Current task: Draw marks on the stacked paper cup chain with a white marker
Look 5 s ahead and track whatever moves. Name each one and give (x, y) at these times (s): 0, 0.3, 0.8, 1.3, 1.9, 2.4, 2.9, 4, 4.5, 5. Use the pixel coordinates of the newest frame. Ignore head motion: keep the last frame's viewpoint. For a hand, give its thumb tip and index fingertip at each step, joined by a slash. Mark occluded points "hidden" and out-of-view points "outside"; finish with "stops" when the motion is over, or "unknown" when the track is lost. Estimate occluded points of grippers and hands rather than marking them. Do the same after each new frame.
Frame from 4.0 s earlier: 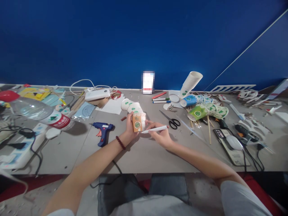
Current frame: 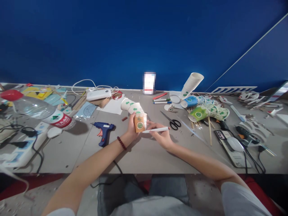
white marker pen: (156, 130) (158, 128) (161, 125) (162, 124) (161, 123) (160, 125) (158, 129) (161, 123) (160, 125) (159, 127)
left hand: (135, 111)/(141, 115) (134, 111)/(142, 114) (138, 112)/(144, 115) (138, 113)/(146, 116) stops
right hand: (148, 130)/(147, 132) (150, 128)/(150, 128) (155, 124)/(154, 124) (156, 122)/(155, 122) (154, 122)/(154, 122) (153, 124)/(153, 127) (150, 129)/(151, 132) (153, 122)/(153, 122) (152, 125)/(152, 126) (152, 125)/(152, 128)

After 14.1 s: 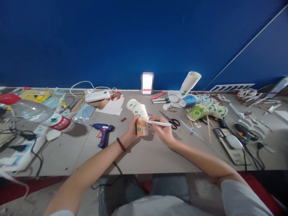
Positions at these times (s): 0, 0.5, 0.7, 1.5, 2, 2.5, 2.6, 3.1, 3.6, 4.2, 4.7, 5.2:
white marker pen: (158, 123) (158, 125) (159, 123) (159, 123) (158, 131) (158, 133) (157, 133) (156, 139) (160, 133) (159, 126) (156, 127) (157, 127)
right hand: (152, 122)/(151, 123) (152, 124)/(152, 126) (152, 123)/(152, 124) (152, 122)/(152, 122) (152, 127)/(149, 123) (150, 130)/(147, 126) (151, 131)/(148, 126) (151, 138)/(145, 136) (156, 134)/(151, 125) (154, 126)/(153, 124) (151, 127)/(150, 124) (152, 127)/(150, 125)

